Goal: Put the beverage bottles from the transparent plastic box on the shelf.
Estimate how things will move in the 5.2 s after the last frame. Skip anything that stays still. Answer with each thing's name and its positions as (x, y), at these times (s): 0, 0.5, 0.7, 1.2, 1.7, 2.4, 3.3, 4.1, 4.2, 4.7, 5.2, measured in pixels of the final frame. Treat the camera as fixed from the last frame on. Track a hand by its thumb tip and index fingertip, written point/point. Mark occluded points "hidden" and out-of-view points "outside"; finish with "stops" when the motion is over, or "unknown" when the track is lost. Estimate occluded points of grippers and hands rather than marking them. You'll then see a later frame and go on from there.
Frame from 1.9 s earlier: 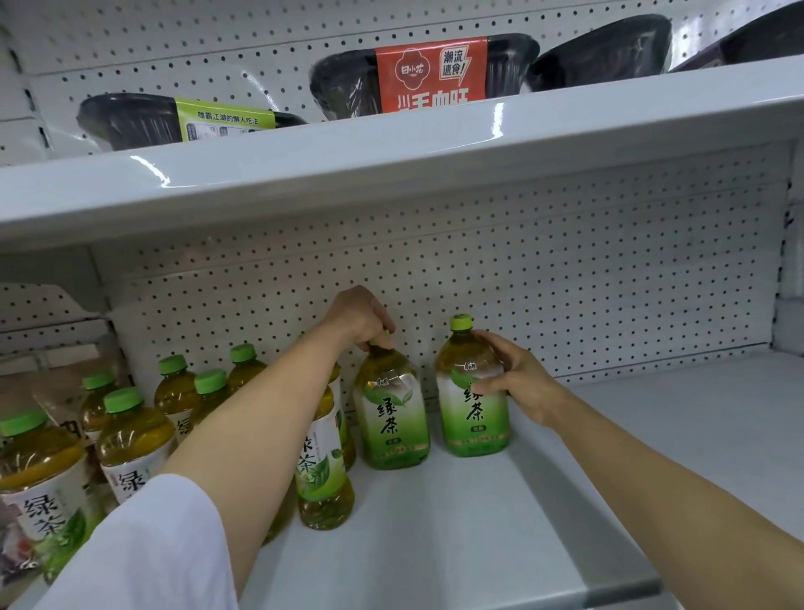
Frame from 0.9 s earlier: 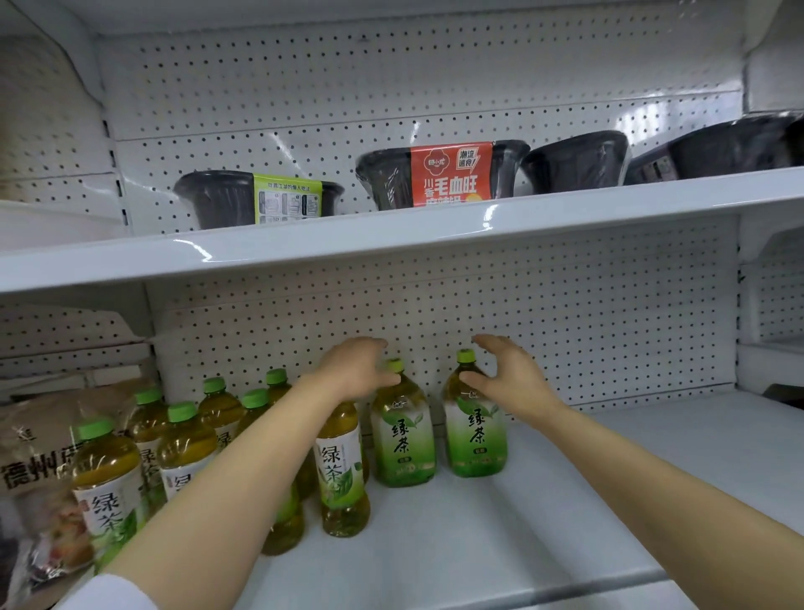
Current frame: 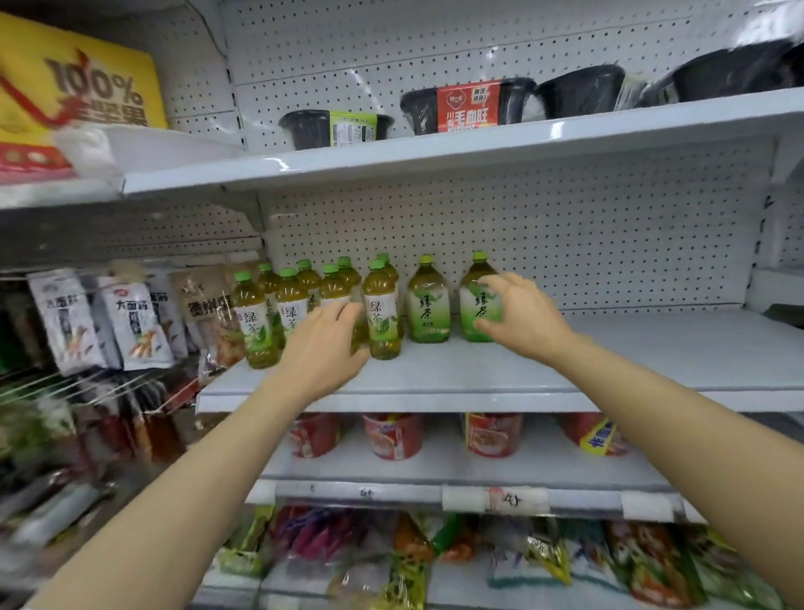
large green tea bottle: hidden outside outside outside outside outside (236, 515) (392, 353) (401, 341) (423, 326) (424, 322)
large green tea bottle: hidden outside outside outside outside outside (318, 493) (481, 354) (484, 343) (487, 324) (487, 322)
left hand: (371, 344)/(362, 301) (116, 533)/(104, 474) outside outside outside outside (222, 530)/(228, 483) (381, 355)/(376, 318) (390, 339)/(392, 301) (420, 318)/(412, 284) (426, 319)/(434, 244)
right hand: (476, 318)/(481, 280) (312, 433)/(318, 381) (222, 516)/(227, 463) outside outside outside (308, 516)/(318, 439) (486, 365)/(483, 309) (487, 354)/(485, 301) (488, 322)/(482, 280) (484, 345)/(497, 275)

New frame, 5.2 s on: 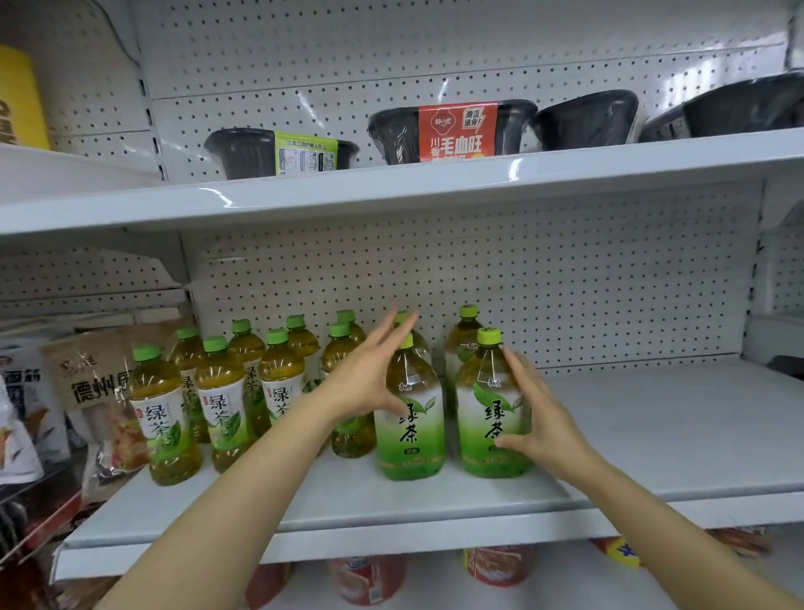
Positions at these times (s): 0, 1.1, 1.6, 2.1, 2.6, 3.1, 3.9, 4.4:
large green tea bottle: (408, 414) (408, 397) stops
large green tea bottle: (492, 409) (481, 391) stops
left hand: (411, 412)/(418, 307) (406, 396)/(406, 313) (407, 399)/(405, 315) (405, 398)/(406, 314) (422, 395)/(403, 318) (514, 463)/(484, 387) outside outside
right hand: (492, 443)/(503, 347) (482, 420)/(493, 337) (482, 419)/(494, 337) (484, 418)/(495, 337) (511, 414)/(529, 348) (662, 449)/(669, 380) outside outside

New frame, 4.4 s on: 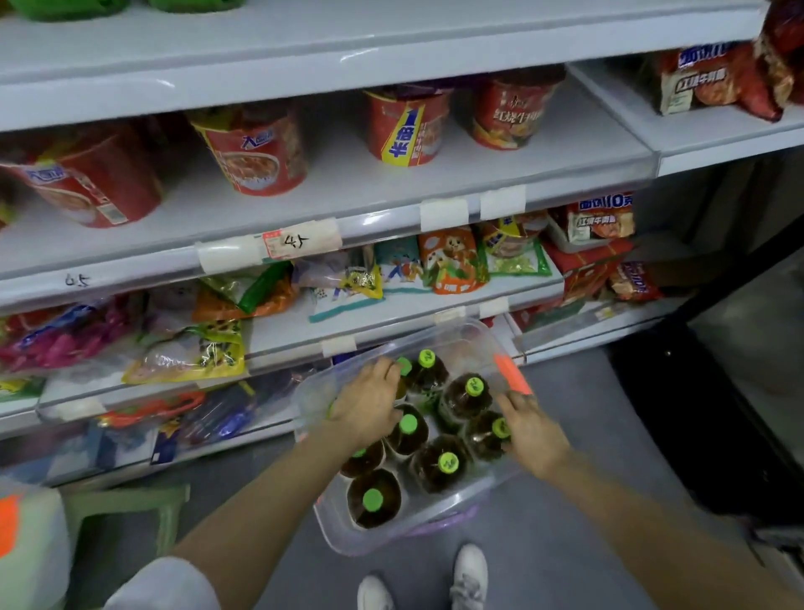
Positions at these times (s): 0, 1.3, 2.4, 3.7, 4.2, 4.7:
large green tea bottle: (465, 399) (471, 391) (476, 369) (250, 143) outside outside
large green tea bottle: (489, 436) (484, 432) (512, 416) (514, 169) outside outside
left hand: (403, 406)/(401, 358) (472, 405)/(464, 369) (482, 365)/(470, 341) outside outside outside
right hand: (508, 435)/(495, 385) (489, 450)/(480, 420) (513, 423)/(511, 394) (495, 66)/outside outside outside

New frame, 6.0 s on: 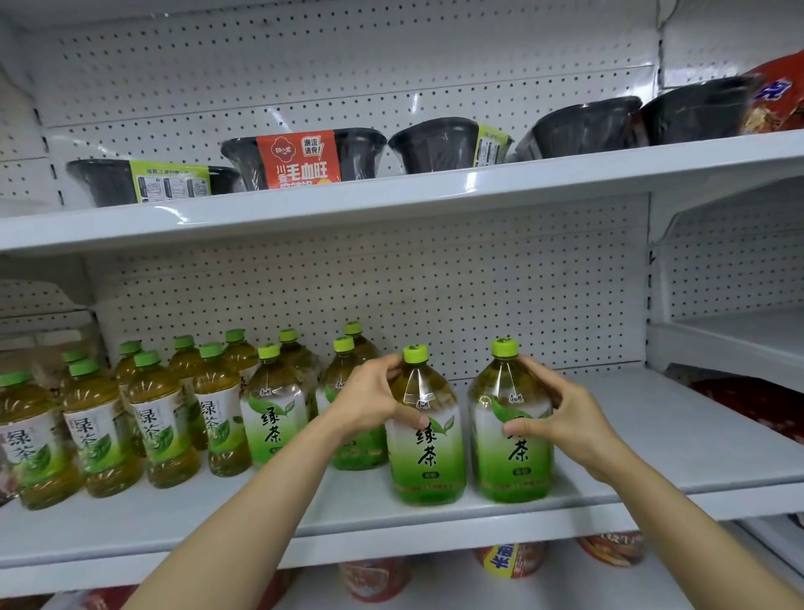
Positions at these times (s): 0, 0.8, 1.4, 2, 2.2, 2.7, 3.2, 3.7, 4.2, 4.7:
large green tea bottle: (425, 430) (405, 422) (388, 440) (393, 441) (395, 441) (444, 418) (476, 380) (483, 368) stops
large green tea bottle: (510, 425) (478, 386) (425, 371) (423, 372) (423, 372) (417, 337) (422, 371) stops
left hand: (431, 431)/(404, 358) (406, 423)/(396, 346) (383, 445)/(380, 370) (392, 445)/(386, 375) (394, 441)/(387, 372) (447, 412)/(436, 355) (429, 335)/(421, 305) (408, 339)/(421, 305) (409, 345)/(422, 305) (428, 354)/(420, 307)
right hand: (504, 439)/(513, 356) (467, 390)/(485, 332) (412, 375)/(428, 330) (413, 376)/(425, 331) (413, 373)/(426, 327) (457, 442)/(455, 371) (483, 395)/(489, 342) (490, 381)/(495, 338) (487, 378)/(487, 338) (485, 379)/(484, 339)

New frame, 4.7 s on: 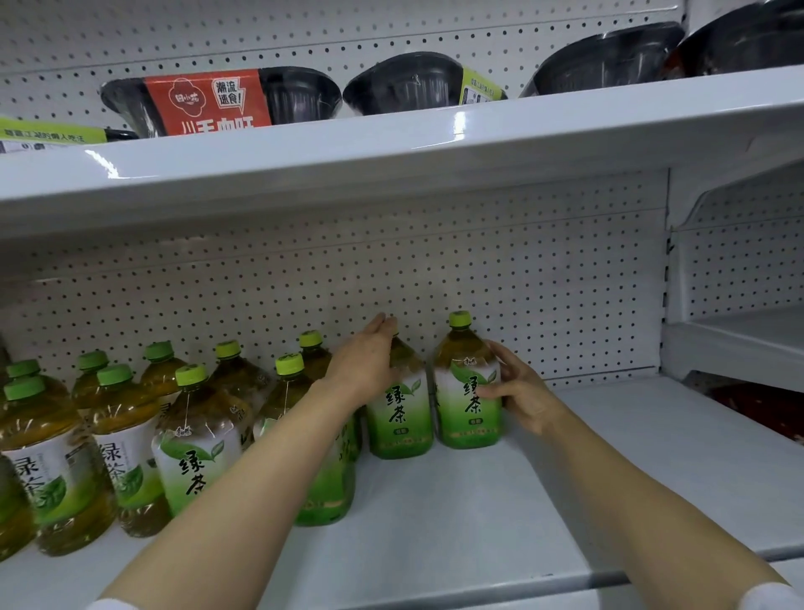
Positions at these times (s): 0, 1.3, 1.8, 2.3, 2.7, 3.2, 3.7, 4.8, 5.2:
left hand: (403, 370)/(394, 311) (387, 371)/(390, 317) (402, 365)/(385, 306) (390, 484)/(360, 394) outside outside unknown
right hand: (475, 400)/(474, 348) (471, 400)/(469, 345) (482, 376)/(499, 335) (519, 441)/(518, 373) outside/(591, 501) outside outside outside outside

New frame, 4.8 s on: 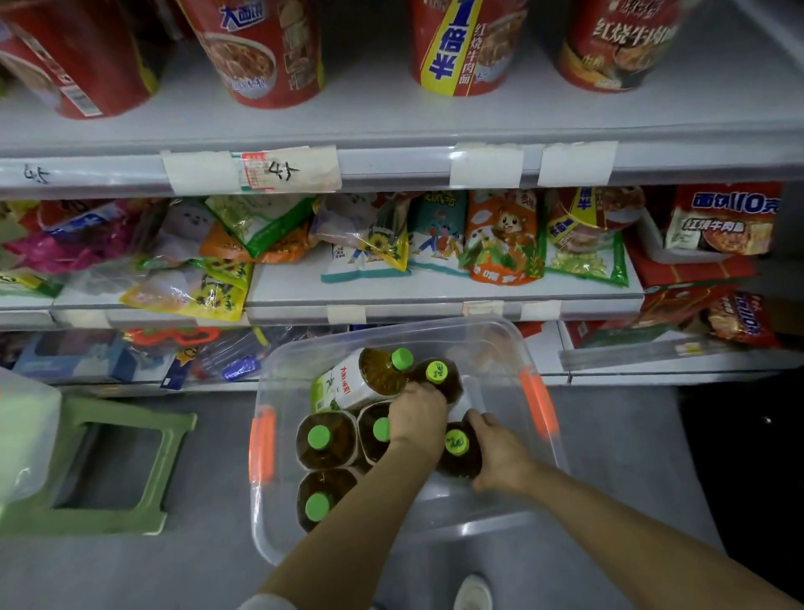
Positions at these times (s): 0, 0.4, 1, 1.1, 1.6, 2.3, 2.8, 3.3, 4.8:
large green tea bottle: (436, 382) (467, 398) (467, 390) (454, 382) (356, 229) outside outside outside outside
large green tea bottle: (457, 449) (496, 456) (556, 461) (576, 455) (654, 346) hidden hidden hidden outside
left hand: (421, 408)/(421, 389) (449, 419)/(450, 370) (469, 419)/(462, 358) (454, 407)/(448, 335) (335, 278)/(318, 120) unknown
right hand: (469, 487)/(463, 427) (510, 497)/(491, 424) (563, 491)/(547, 401) (585, 477)/(568, 381) (618, 362)/(637, 158) unknown

